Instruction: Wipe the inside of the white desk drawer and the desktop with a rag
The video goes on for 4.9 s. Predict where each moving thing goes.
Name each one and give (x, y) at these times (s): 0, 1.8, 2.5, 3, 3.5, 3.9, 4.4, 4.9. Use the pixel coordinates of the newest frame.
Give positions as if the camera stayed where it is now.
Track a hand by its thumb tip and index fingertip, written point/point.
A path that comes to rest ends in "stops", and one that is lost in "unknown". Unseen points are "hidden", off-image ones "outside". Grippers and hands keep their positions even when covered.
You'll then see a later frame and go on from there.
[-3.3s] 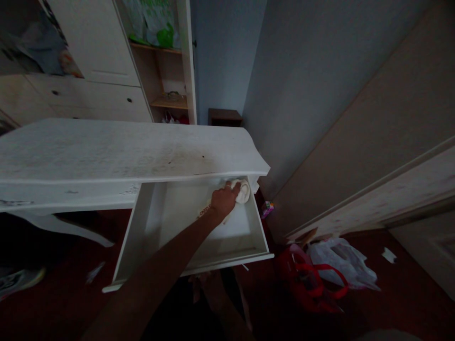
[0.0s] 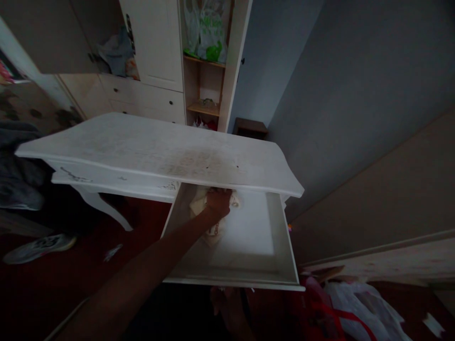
cream cloth rag: (212, 210) (220, 160) stops
white desk drawer: (231, 237) (224, 235) (223, 232) (225, 212) (228, 198) stops
left hand: (225, 205)/(228, 191) (175, 158)/(172, 153) (175, 159)/(174, 156) stops
right hand: (210, 280)/(206, 283) (227, 281)/(212, 289) (232, 275)/(217, 284) (236, 234)/(224, 242) (234, 203)/(227, 206) (233, 194)/(231, 198) stops

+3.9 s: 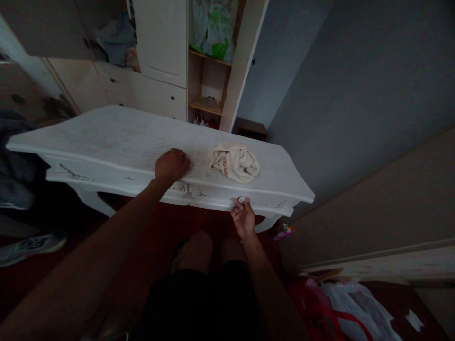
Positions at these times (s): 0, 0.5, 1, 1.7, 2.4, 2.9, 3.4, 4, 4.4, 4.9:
cream cloth rag: (235, 163) (235, 163) (235, 163) (235, 163) (225, 158) (197, 214) (196, 206) (255, 214) (268, 210) (196, 204)
right hand: (245, 197)/(242, 201) (246, 195)/(239, 200) (247, 195)/(239, 202) (245, 203)/(244, 210) (219, 164)/(228, 148) (206, 218)/(200, 207) (207, 209)/(198, 202) (265, 219)/(260, 209) (276, 212)/(285, 202) (208, 206)/(203, 193)

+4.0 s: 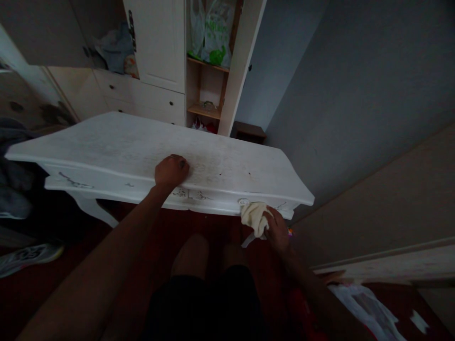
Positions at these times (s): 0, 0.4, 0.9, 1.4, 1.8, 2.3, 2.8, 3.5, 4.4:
cream cloth rag: (256, 217) (269, 213) (196, 209) (244, 213) (269, 168) (273, 170) stops
left hand: (186, 164)/(186, 163) (186, 163)/(185, 164) (185, 163)/(185, 163) (185, 163)/(185, 164) (185, 163)/(185, 163) (185, 162)/(184, 163) (183, 165)/(183, 164) (237, 203)/(240, 207) (241, 219)/(251, 227)
right hand: (266, 223)/(261, 212) (277, 214)/(285, 205) (209, 211)/(204, 197) (251, 206)/(252, 191) (272, 167)/(273, 156) (283, 166)/(282, 160) (296, 167)/(293, 168) stops

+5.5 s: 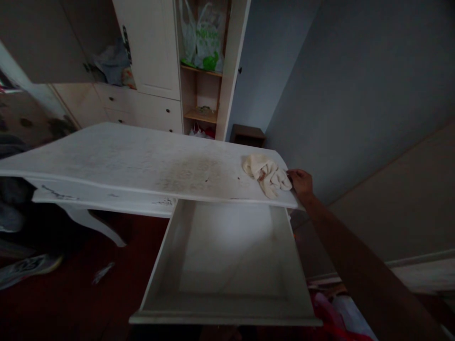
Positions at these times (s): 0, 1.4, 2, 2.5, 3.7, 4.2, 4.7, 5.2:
cream cloth rag: (267, 175) (261, 172) (251, 166) (239, 212) (205, 220) (193, 252) (176, 236) (167, 304)
right hand: (290, 172)/(286, 173) (264, 161)/(277, 158) (249, 172)/(259, 161) (244, 228)/(243, 202) (189, 219)/(194, 203) (191, 260)/(183, 245) (172, 253)/(168, 217) (178, 334)/(158, 293)

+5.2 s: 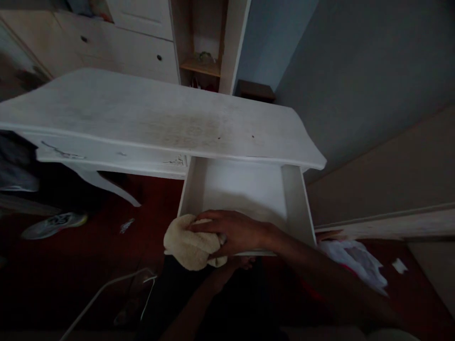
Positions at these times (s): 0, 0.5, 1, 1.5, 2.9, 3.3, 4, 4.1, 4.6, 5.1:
cream cloth rag: (192, 242) (279, 239) (276, 189) (256, 186) (240, 187) (230, 195) (208, 211) (207, 213) (221, 211) (263, 221)
left hand: (246, 256)/(251, 257) (252, 247)/(248, 250) (254, 249)/(248, 253) (251, 252)/(250, 255) (249, 254)/(251, 258) (244, 255)/(252, 258) (247, 257)/(253, 258) stops
right hand: (207, 260)/(185, 233) (293, 253)/(276, 230) (281, 197)/(268, 191) (267, 193)/(255, 178) (235, 171)/(242, 169) unknown

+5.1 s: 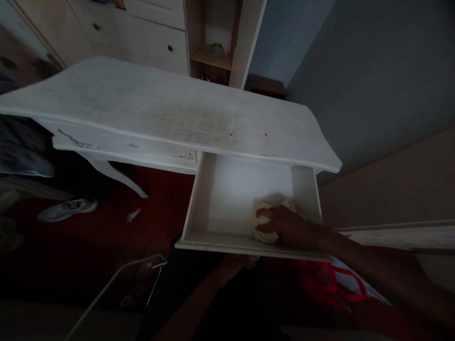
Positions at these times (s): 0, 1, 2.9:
cream cloth rag: (271, 222) (274, 183) (289, 130)
white desk drawer: (255, 206) (255, 206) (270, 213)
right hand: (271, 231)/(255, 231) (281, 185)/(269, 168) unknown

